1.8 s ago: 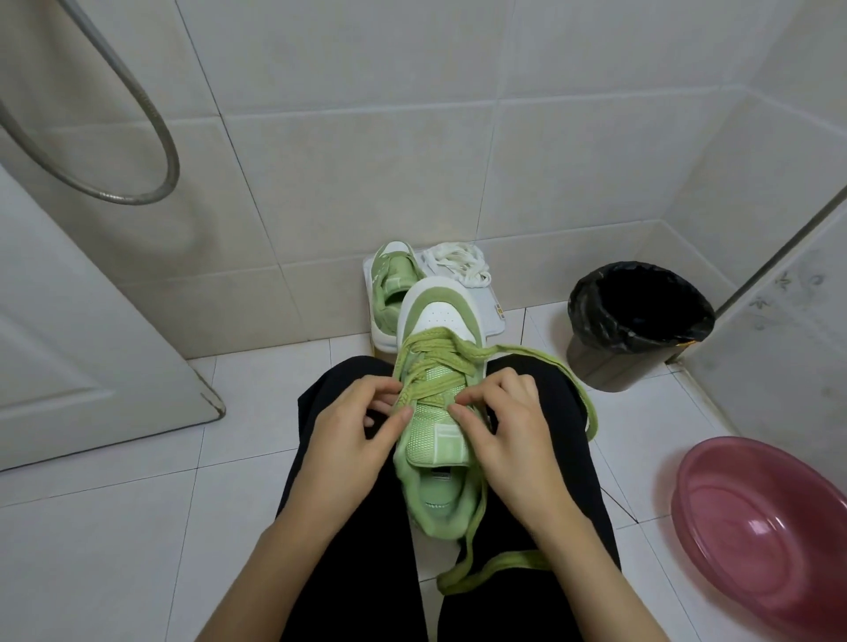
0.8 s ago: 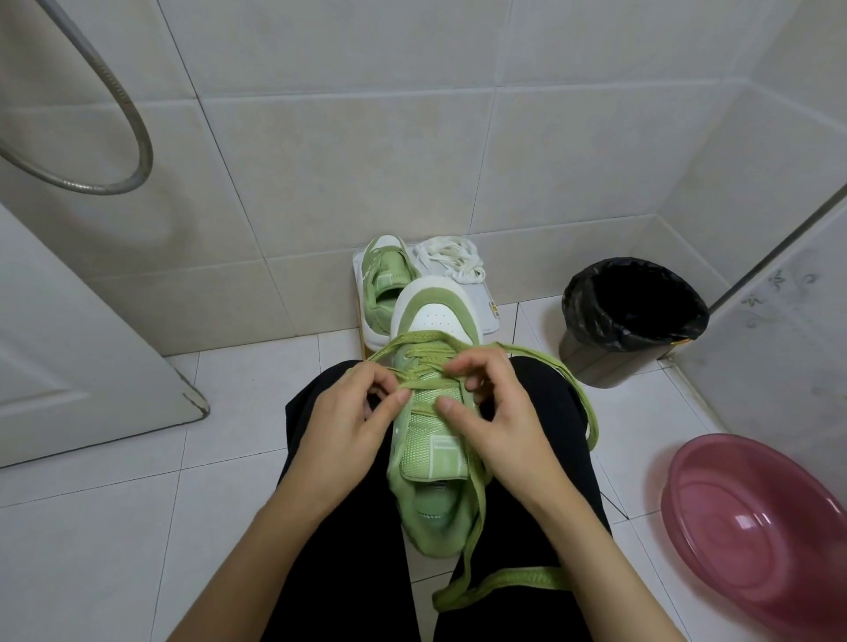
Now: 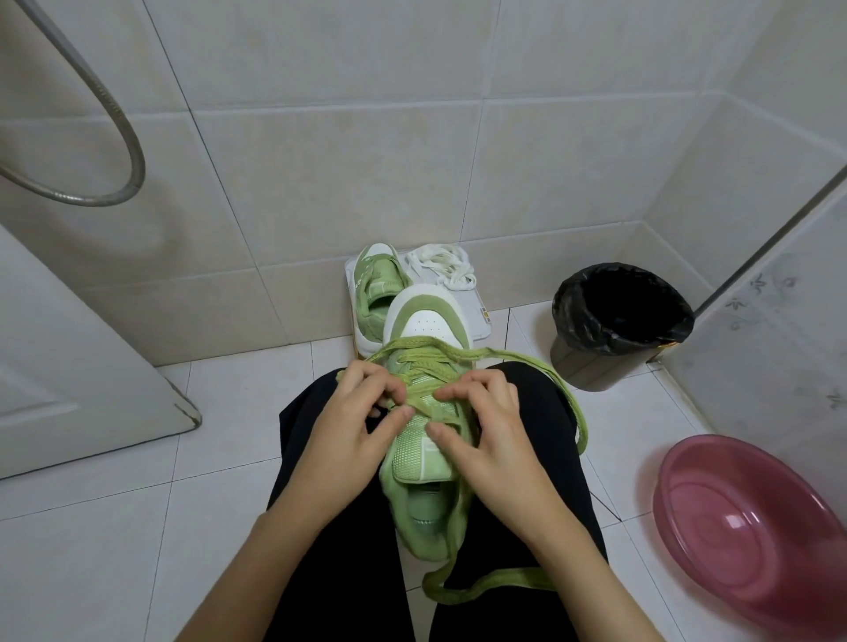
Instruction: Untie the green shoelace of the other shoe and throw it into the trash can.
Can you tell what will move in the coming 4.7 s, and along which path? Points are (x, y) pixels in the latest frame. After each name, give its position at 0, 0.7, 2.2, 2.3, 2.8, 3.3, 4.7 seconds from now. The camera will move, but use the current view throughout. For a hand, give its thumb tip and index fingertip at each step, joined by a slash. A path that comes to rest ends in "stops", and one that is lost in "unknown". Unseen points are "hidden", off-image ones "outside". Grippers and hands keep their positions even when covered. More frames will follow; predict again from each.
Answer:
green shoelace: (423, 375) (423, 371) (397, 371) (392, 373) (390, 381) (386, 365) (405, 377)
left hand: (412, 407)/(409, 406) (391, 388)/(401, 389) (382, 368)/(380, 368) (361, 347)/(363, 358) (339, 319)/(334, 326) (331, 314)/(352, 308) (420, 452)/(428, 468)
right hand: (424, 421)/(427, 402) (418, 404)/(420, 396) (383, 390)/(392, 369) (389, 403)/(391, 382) (356, 356)/(353, 357) (340, 297)/(330, 307) (413, 389)/(420, 387)

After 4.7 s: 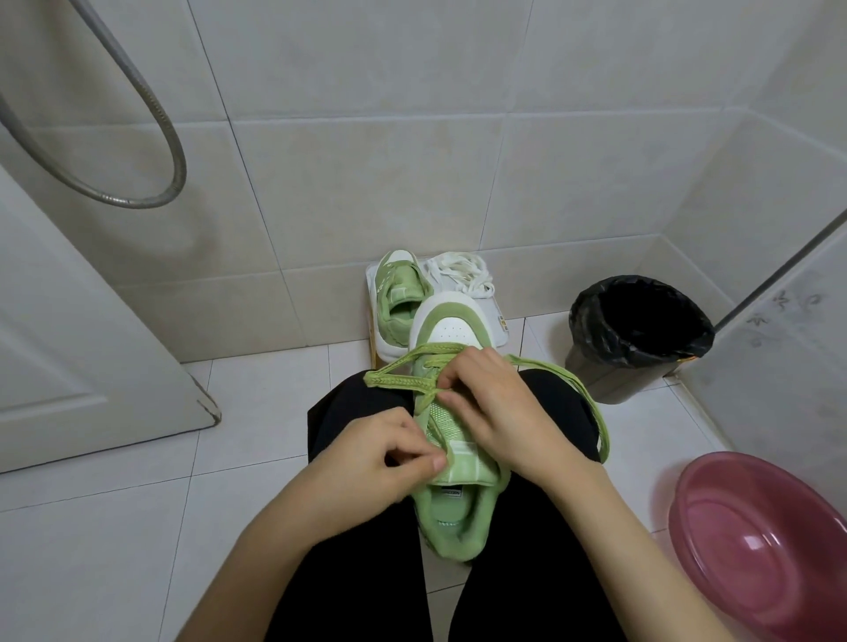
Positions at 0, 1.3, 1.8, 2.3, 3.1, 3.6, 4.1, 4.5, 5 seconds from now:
green shoelace: (431, 380) (437, 376) (440, 376) (439, 376) (435, 372) (445, 372) (453, 375) (434, 377) (425, 372)
left hand: (446, 453)/(453, 469) (408, 392)/(405, 399) (407, 404)/(410, 388) (424, 396)/(427, 400) (406, 379)/(404, 381) (409, 378)/(407, 379) (424, 373)/(425, 375) (397, 398)/(391, 398) (357, 382)/(354, 388)
right hand: (439, 392)/(444, 391) (410, 433)/(420, 381) (451, 416)/(430, 387) (434, 410)/(432, 384) (435, 414)/(437, 373) (423, 458)/(454, 456) (455, 398)/(454, 369) (410, 430)/(429, 355) (411, 427)/(427, 351)

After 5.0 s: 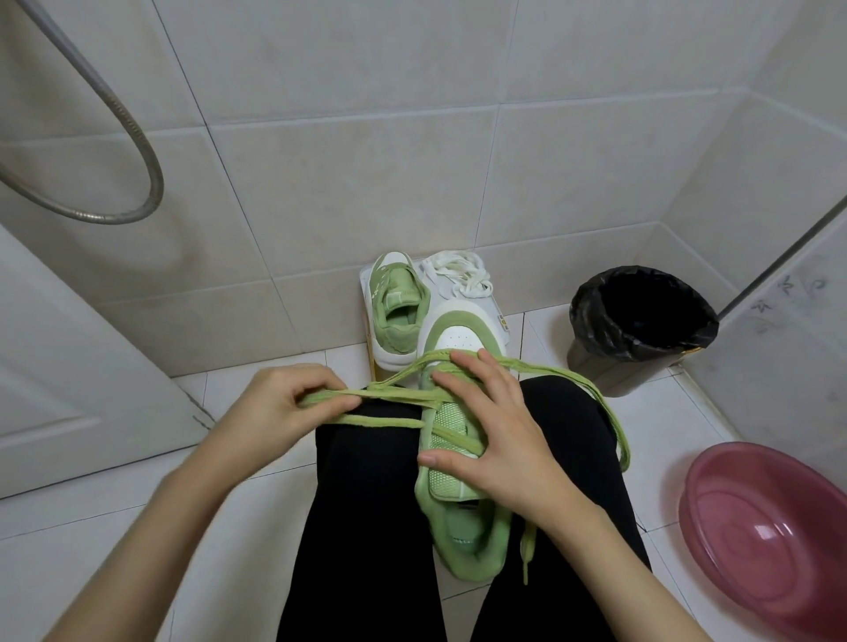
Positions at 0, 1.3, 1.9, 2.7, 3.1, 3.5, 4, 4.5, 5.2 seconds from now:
green and white sneaker: (461, 434) (460, 438) (463, 437) (468, 452) (473, 451) (468, 443) stops
green shoelace: (426, 389) (437, 391) (433, 394) (491, 419) (481, 392) (473, 388) (468, 384) (478, 400) (478, 399)
left hand: (355, 404)/(351, 410) (443, 419)/(430, 409) (315, 407)/(315, 419) (540, 585)/(530, 581) (457, 393)/(455, 382) (446, 393)/(435, 408) (432, 385)/(434, 385) (448, 412)/(448, 399) (470, 420)/(447, 375)
right hand: (414, 450)/(427, 366) (422, 449)/(431, 388) (428, 445)/(427, 383) (543, 475)/(508, 474) (490, 406)/(492, 394) (491, 391)/(495, 396) (523, 377)/(524, 381) (534, 412)/(523, 415) (495, 398)/(510, 417)

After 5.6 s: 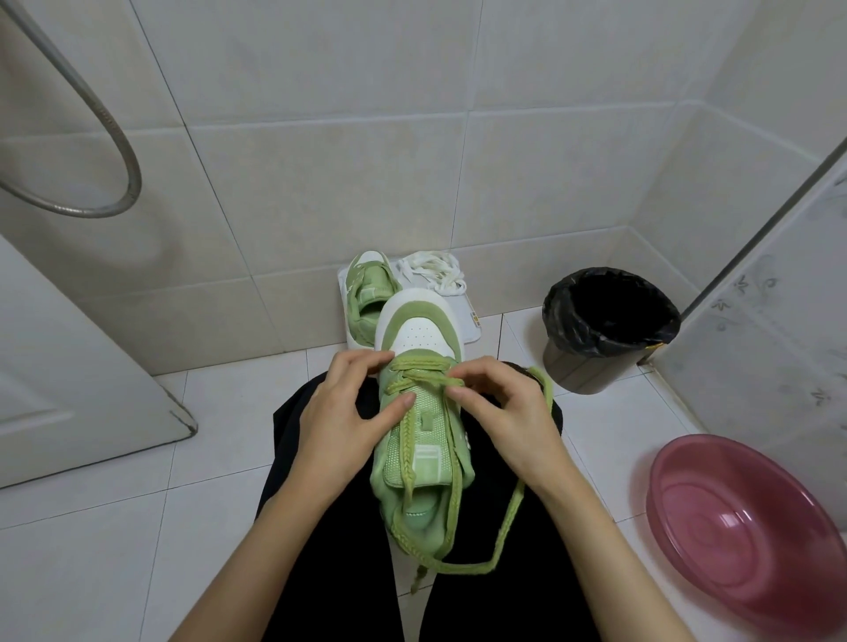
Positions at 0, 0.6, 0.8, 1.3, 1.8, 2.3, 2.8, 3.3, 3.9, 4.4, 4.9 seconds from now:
green shoelace: (423, 380) (427, 385) (421, 379) (435, 384) (419, 378) (429, 392) (421, 373) (429, 385) (420, 374) (436, 377) (441, 376)
left hand: (414, 396)/(396, 353) (431, 408)/(428, 376) (389, 370)/(401, 361) (420, 386)/(422, 361) (364, 331)/(393, 347) (456, 381)/(456, 407) (384, 327)/(392, 376) (408, 351)/(414, 388) (391, 338)/(385, 366) (431, 376)/(427, 380) (457, 372)/(433, 394)
right hand: (444, 386)/(441, 376) (429, 401)/(421, 387) (436, 391)/(434, 372) (460, 380)/(458, 414) (439, 402)/(430, 414) (439, 396)/(434, 431) (442, 390)/(437, 394) (442, 397)/(435, 418) (452, 378)/(442, 369) (443, 374)/(434, 394) (445, 382)/(462, 375)

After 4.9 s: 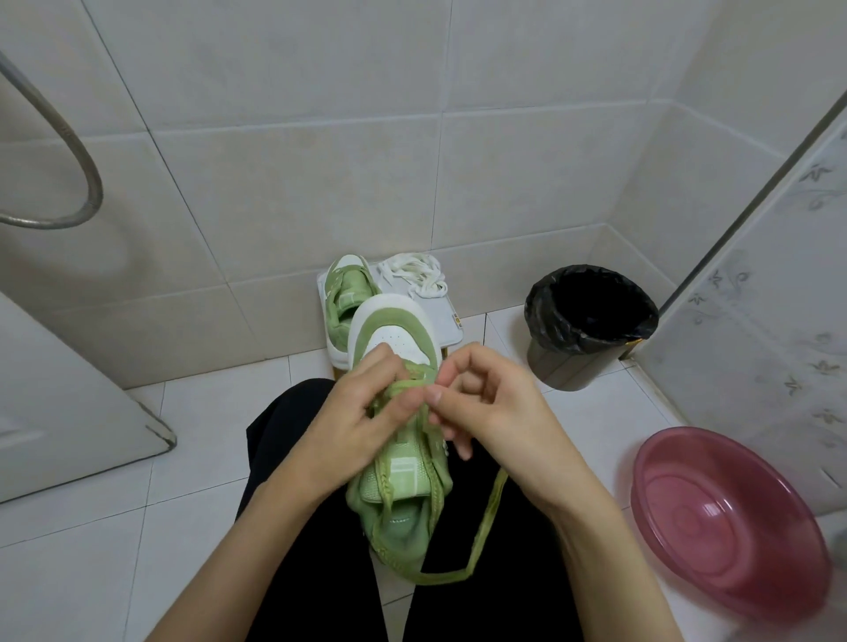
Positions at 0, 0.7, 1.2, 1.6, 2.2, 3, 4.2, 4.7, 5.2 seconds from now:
green shoelace: (413, 387) (413, 362) (410, 376) (425, 366) (424, 377) (423, 376) (368, 369) (376, 370) (379, 377)
left hand: (428, 382)/(407, 405) (369, 348)/(391, 308) (414, 355)/(415, 365) (408, 350)/(399, 313) (449, 446)/(420, 348) (445, 443)/(421, 354) (350, 383)/(344, 385) (356, 385)/(345, 384) (353, 400)/(345, 400)
right hand: (417, 392)/(435, 384) (458, 340)/(450, 367) (415, 377)/(403, 370) (444, 353)/(448, 342) (468, 385)/(448, 388) (457, 383)/(438, 397) (352, 400)/(367, 375) (406, 385)/(394, 388) (387, 392)/(391, 388)

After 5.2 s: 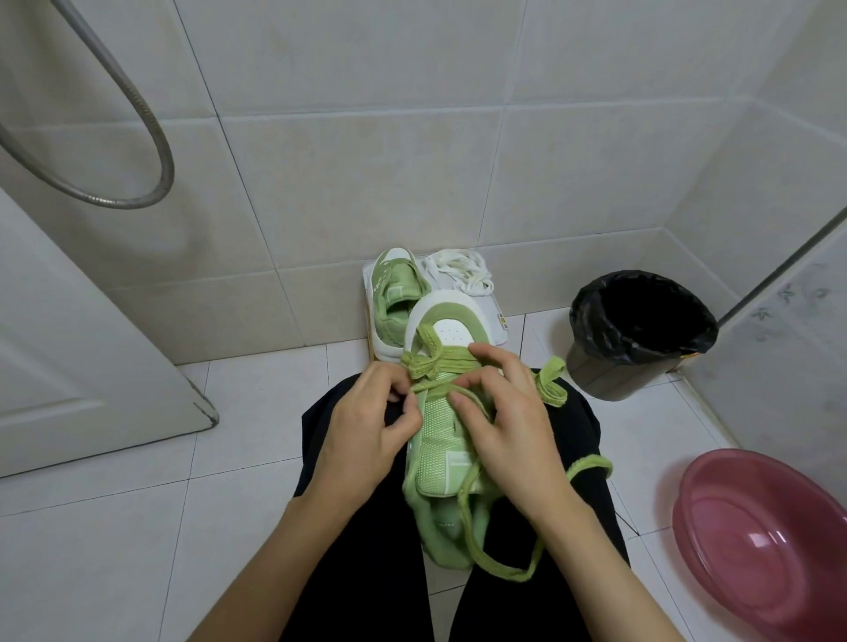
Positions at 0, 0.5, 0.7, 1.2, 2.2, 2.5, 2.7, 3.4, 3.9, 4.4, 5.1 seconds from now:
left hand: (415, 398)/(408, 398) (417, 396)/(418, 397) (416, 392)/(419, 394) (411, 383)/(410, 390) (402, 382)/(389, 388) (417, 381)/(410, 383) (429, 374)/(425, 374) (429, 366)/(425, 365) (416, 391)/(411, 387) (363, 340)/(331, 371) (422, 398)/(420, 395)
right hand: (449, 393)/(454, 388) (424, 352)/(430, 355) (476, 261)/(474, 270) (445, 402)/(447, 371) (445, 396)/(445, 372) (445, 401)/(449, 372) (456, 395)/(450, 367) (450, 394)/(446, 370) (452, 386)/(444, 371) (469, 375)/(457, 370) (452, 397)/(440, 376)

